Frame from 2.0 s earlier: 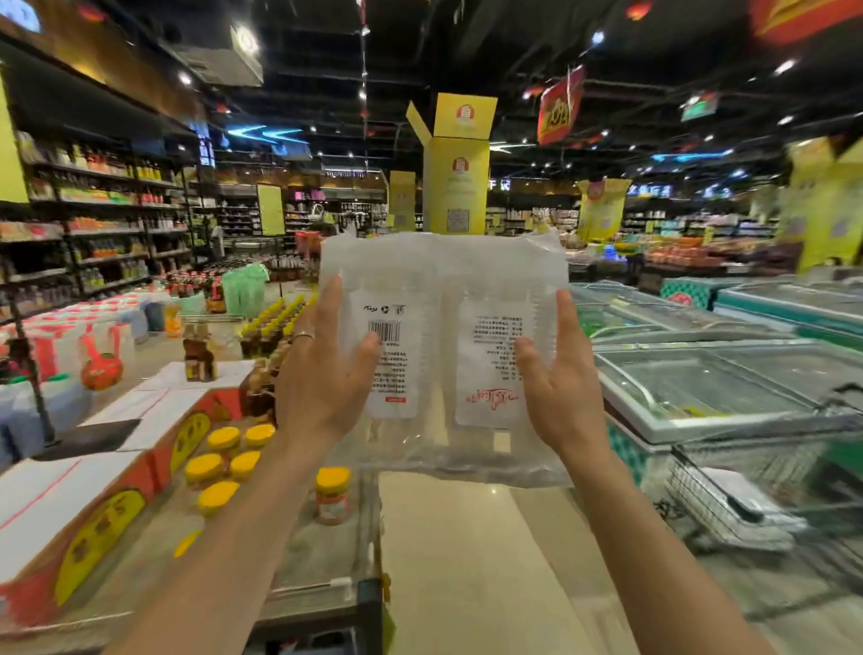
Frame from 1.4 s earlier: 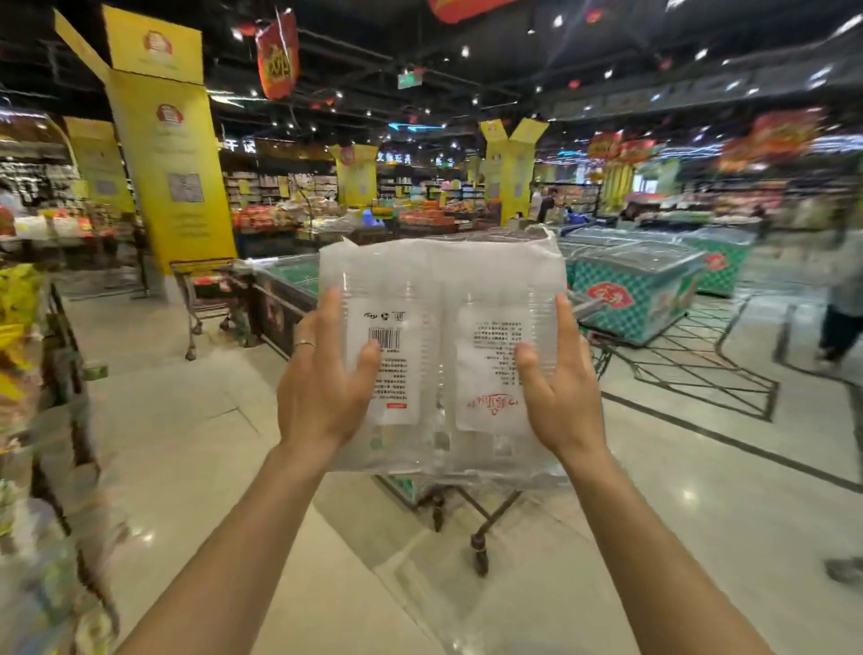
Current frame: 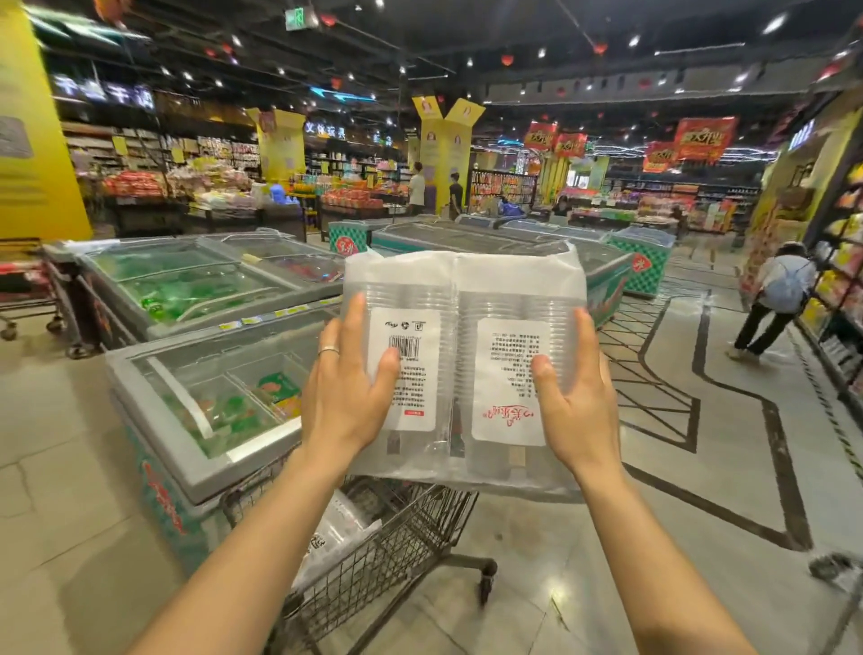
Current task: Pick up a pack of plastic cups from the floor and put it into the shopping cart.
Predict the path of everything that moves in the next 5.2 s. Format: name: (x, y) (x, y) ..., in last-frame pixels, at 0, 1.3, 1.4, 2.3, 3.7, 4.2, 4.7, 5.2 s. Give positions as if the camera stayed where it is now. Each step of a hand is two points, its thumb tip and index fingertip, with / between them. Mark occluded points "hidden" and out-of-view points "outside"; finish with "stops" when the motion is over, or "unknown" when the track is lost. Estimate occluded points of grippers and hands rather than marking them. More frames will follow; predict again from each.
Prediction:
clear pack of plastic cups: (461, 370) (319, 439) (319, 455) (304, 496) hidden hidden hidden hidden
left hand: (392, 348)/(358, 291) (285, 444)/(262, 433) (287, 459)/(263, 452) (273, 498)/(251, 502) unknown
right hand: (543, 353)/(583, 304) (342, 419)/(349, 399) (339, 434)/(346, 416) (319, 481)/(322, 460) unknown

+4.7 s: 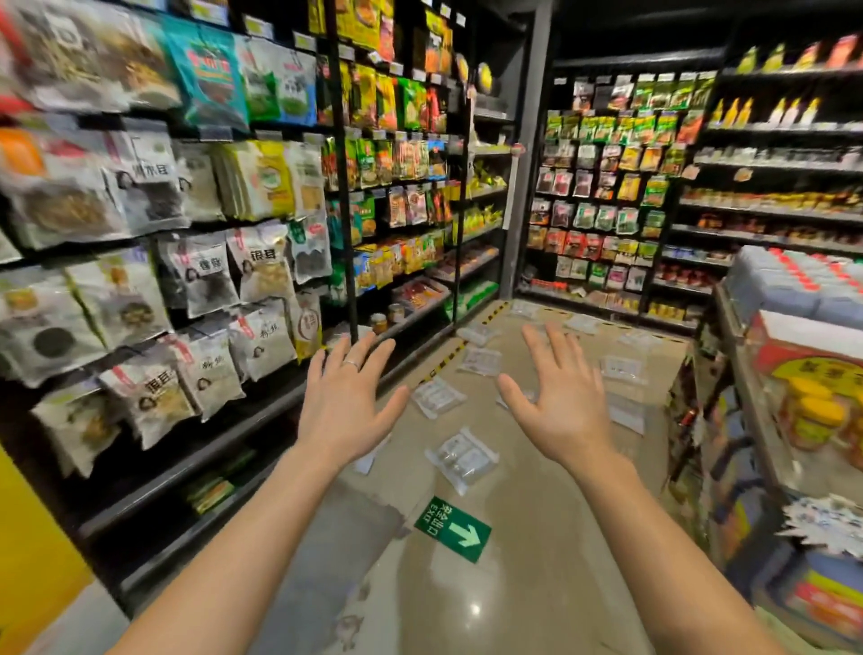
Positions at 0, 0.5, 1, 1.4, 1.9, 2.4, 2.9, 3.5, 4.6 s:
clear pack of plastic cups: (462, 459) (462, 459) (462, 459) (462, 459) (462, 459) (462, 459) (462, 459) (466, 450) (522, 194)
left hand: (407, 383)/(389, 340) (452, 286)/(436, 263) (427, 262)/(419, 248) (446, 266)/(445, 257) (477, 298)/(478, 294) (480, 353)/(479, 353) (466, 416)/(466, 411) (460, 433)/(460, 424) (507, 189)/(505, 176)
right hand: (504, 371)/(525, 322) (497, 279)/(513, 250) (464, 259)/(479, 243) (470, 272)/(489, 258) (494, 301)/(511, 300) (500, 360)/(514, 364) (479, 431)/(492, 434) (475, 448)/(491, 448) (542, 196)/(558, 180)

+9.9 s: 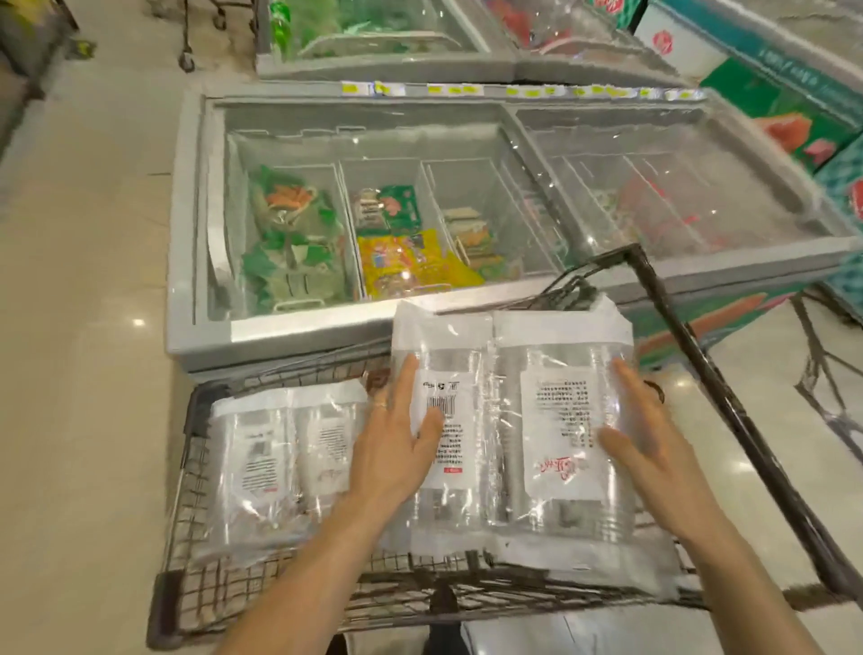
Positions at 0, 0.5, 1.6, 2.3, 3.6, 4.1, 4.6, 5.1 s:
clear pack of plastic cups: (502, 439) (508, 431) (479, 425) (475, 475) hidden hidden hidden hidden
left hand: (435, 405)/(410, 351) (418, 421)/(395, 394) (391, 428)/(366, 399) outside unknown
right hand: (595, 427)/(610, 358) (532, 412)/(544, 369) (484, 379)/(496, 347) (84, 234)/(74, 113) unknown

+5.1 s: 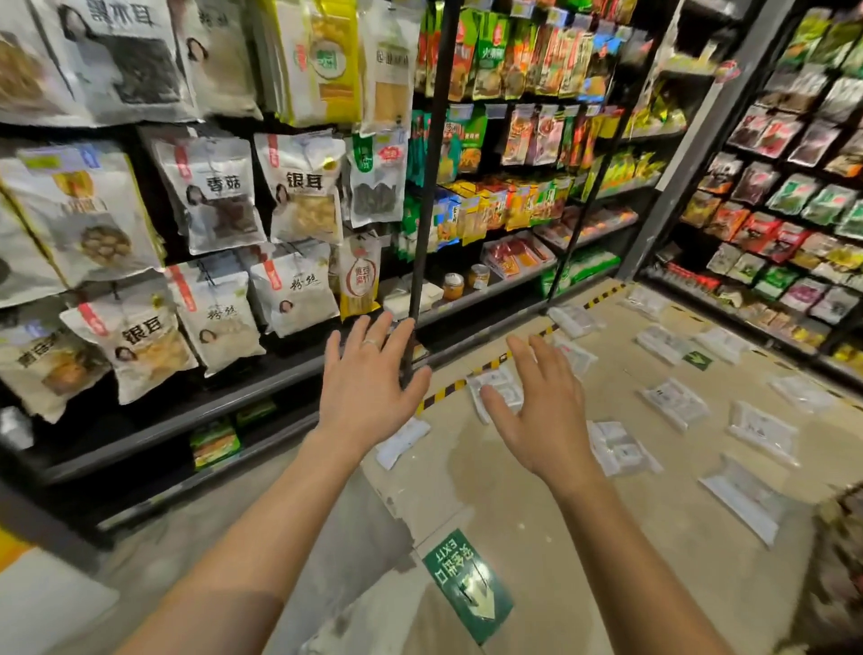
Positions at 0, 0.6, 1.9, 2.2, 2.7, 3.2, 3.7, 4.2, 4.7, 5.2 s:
clear pack of plastic cups: (401, 440) (401, 440) (401, 440) (401, 440) (388, 427) (374, 434) (305, 389) (229, 298) outside hidden
left hand: (425, 364)/(406, 318) (478, 268)/(457, 244) (379, 355)/(363, 360) (382, 397)/(367, 400) (376, 427)/(359, 428) (364, 436)/(346, 440) (310, 400)/(285, 409) (244, 331)/(198, 331) unknown
right hand: (489, 384)/(512, 338) (509, 270)/(516, 241) (401, 337)/(399, 329) (407, 387)/(403, 376) (400, 412)/(398, 401) (386, 417)/(381, 403) (321, 368)/(304, 349) (241, 272)/(200, 223) outside unknown

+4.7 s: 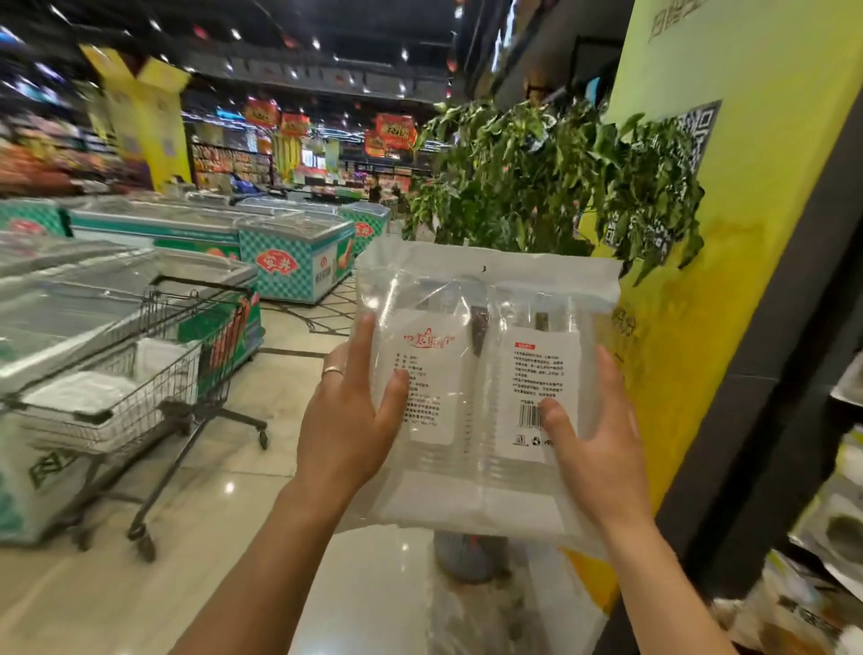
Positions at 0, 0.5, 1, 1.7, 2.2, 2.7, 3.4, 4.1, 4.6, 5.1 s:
clear pack of plastic cups: (479, 392) (388, 309) (348, 268) (246, 246) (214, 247) (191, 239) (150, 279) (150, 315) (149, 347) (144, 340)
left hand: (403, 371)/(370, 305) (335, 296)/(305, 252) (310, 262)/(280, 230) (210, 244)/(187, 220) (185, 245)/(164, 225) (169, 237)/(149, 222) (126, 286)/(105, 278) (132, 355)/(111, 357) (133, 366)/(110, 369) (124, 356)/(99, 358)
right hand: (542, 395)/(594, 338) (437, 298)/(462, 261) (382, 259)/(398, 230) (274, 241)/(286, 220) (243, 239)/(254, 228) (213, 233)/(215, 221) (165, 263)/(159, 257) (159, 310)/(149, 303) (151, 345)/(141, 340) (144, 333)/(140, 329)

